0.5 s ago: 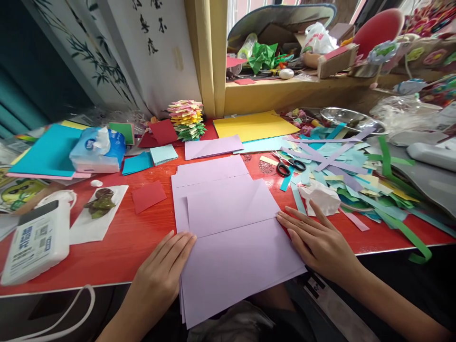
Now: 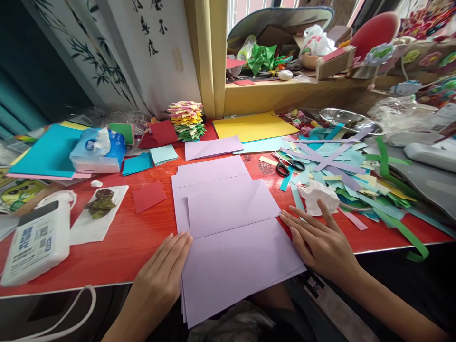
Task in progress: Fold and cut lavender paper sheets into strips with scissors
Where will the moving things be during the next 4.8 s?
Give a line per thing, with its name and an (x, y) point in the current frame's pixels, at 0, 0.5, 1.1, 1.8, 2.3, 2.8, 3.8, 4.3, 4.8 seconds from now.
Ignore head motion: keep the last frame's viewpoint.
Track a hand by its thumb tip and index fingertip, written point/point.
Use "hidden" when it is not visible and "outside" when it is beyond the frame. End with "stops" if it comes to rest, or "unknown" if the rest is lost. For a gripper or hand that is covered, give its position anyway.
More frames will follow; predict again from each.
lavender paper piece with diagonal crease: (232, 205) (238, 198) (247, 203) (251, 243) (243, 247) (245, 255) (265, 240) stops
left hand: (174, 262)/(193, 241) (239, 228)/(241, 210) (220, 180)/(224, 187) (237, 183)/(235, 188) (233, 183)/(232, 186) (241, 185)/(246, 179) (244, 172)/(244, 180) stops
right hand: (294, 233)/(277, 218) (306, 222)/(292, 212) (333, 196)/(298, 192) (277, 195)/(264, 195) (271, 186)/(266, 185) (245, 184)/(244, 193) (251, 172)/(245, 180) stops

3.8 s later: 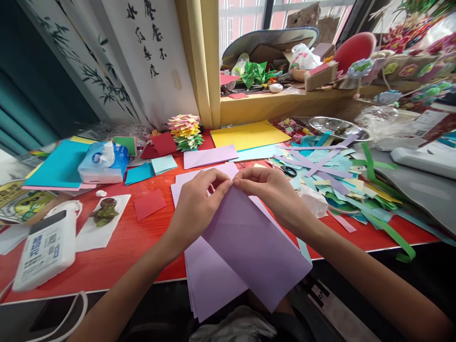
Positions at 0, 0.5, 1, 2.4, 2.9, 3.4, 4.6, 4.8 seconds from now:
lavender paper piece with diagonal crease: (253, 242) (252, 245) (253, 243) (213, 213) (190, 187) (209, 193) (230, 229) (225, 229)
left hand: (231, 181)/(233, 187) (232, 183)/(232, 190) (232, 180)/(232, 188) (181, 157)/(183, 159) (150, 139)/(155, 136) (206, 142)/(208, 146) (208, 169)/(211, 173) (203, 167)/(205, 171)
right hand: (237, 181)/(233, 188) (239, 182)/(234, 189) (239, 183)/(235, 187) (254, 220)/(254, 226) (281, 191)/(275, 193) (221, 147)/(214, 156) (231, 191)/(230, 199) (236, 201)/(234, 209)

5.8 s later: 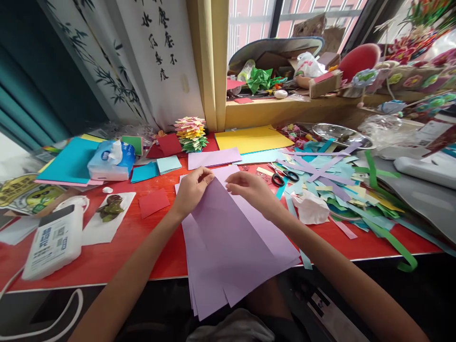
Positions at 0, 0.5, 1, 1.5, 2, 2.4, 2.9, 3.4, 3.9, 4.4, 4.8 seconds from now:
lavender paper piece with diagonal crease: (229, 237) (233, 231) (237, 234) (234, 232) (224, 226) (220, 218) (219, 213) (220, 223) (230, 234) (226, 227) (219, 213)
left hand: (213, 174)/(214, 179) (210, 173)/(212, 177) (214, 175)/(215, 179) (211, 174)/(213, 178) (202, 168)/(204, 172) (194, 163)/(196, 167) (189, 160)/(191, 163) (202, 168)/(203, 172) (211, 174)/(213, 177) (205, 171)/(208, 175) (193, 165)/(196, 168)
right hand: (231, 185)/(228, 186) (225, 182)/(221, 188) (220, 177)/(217, 183) (221, 182)/(221, 190) (228, 196)/(228, 204) (241, 208)/(239, 213) (257, 219)/(259, 226) (257, 188)/(255, 188) (217, 176)/(216, 183) (220, 184)/(222, 193) (232, 196)/(232, 203)

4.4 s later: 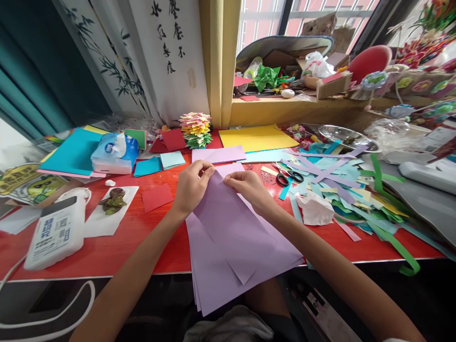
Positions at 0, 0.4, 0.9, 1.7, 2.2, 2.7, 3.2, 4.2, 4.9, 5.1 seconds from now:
lavender paper piece with diagonal crease: (232, 224) (225, 210) (205, 186) (235, 225) (224, 207) (223, 202) (214, 206) (223, 204) (233, 184) (237, 179)
left hand: (213, 167)/(214, 171) (201, 160)/(203, 164) (172, 146)/(174, 147) (214, 166)/(215, 169) (200, 157)/(201, 160) (193, 153)/(194, 156) (193, 154)/(194, 157) (200, 158)/(201, 162) unknown
right hand: (227, 181)/(228, 190) (238, 193)/(237, 200) (272, 207)/(273, 213) (220, 171)/(219, 180) (235, 187)/(233, 195) (263, 208)/(262, 215) (280, 190)/(275, 193) (235, 186)/(233, 193) (283, 206)/(282, 211) (281, 222)/(295, 182)

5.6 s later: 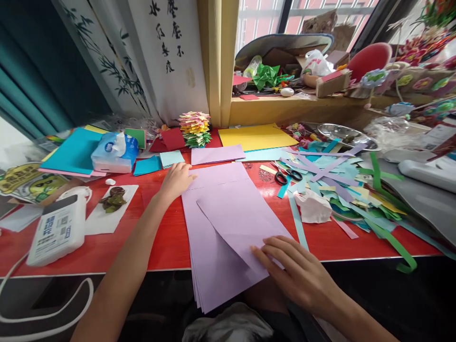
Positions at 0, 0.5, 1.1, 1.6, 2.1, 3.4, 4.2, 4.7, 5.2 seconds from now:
lavender paper piece with diagonal crease: (244, 226) (243, 228) (239, 236) (239, 236) (221, 249) (221, 234) hidden hidden hidden
plain lavender paper piece: (214, 176) (215, 175) (275, 150) (242, 226) (243, 236) (239, 211) (237, 212) stops
left hand: (198, 173)/(195, 170) (192, 169)/(194, 167) (216, 171)/(213, 171) (199, 182)/(200, 184) (205, 203)/(203, 196) (213, 175)/(218, 163) stops
right hand: (275, 263)/(254, 250) (248, 288)/(241, 256) (270, 191)/(272, 172) (237, 208)/(243, 208) (235, 217)/(232, 204) (241, 175)/(239, 183) stops

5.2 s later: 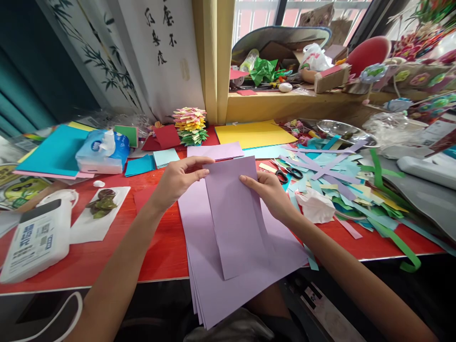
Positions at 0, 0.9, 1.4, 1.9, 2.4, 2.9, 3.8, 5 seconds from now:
lavender paper piece with diagonal crease: hidden (235, 237) (230, 269) (218, 240) hidden hidden hidden hidden
plain lavender paper piece: (234, 215) (221, 196) (237, 230) (236, 213) (232, 212) (232, 211) (238, 199) (238, 187)
left hand: (210, 171)/(214, 162) (195, 163)/(191, 164) (218, 181)/(222, 180) (214, 172)/(215, 161) (212, 169)/(213, 159) (212, 168)/(213, 159) (224, 184)/(224, 184) (227, 184)/(229, 177)
right hand: (243, 176)/(239, 185) (236, 183)/(240, 197) (232, 196)/(232, 197) (238, 186)/(232, 179) (238, 184)/(234, 179) (240, 181)/(234, 180) (251, 173)/(244, 173) (253, 171)/(247, 174)

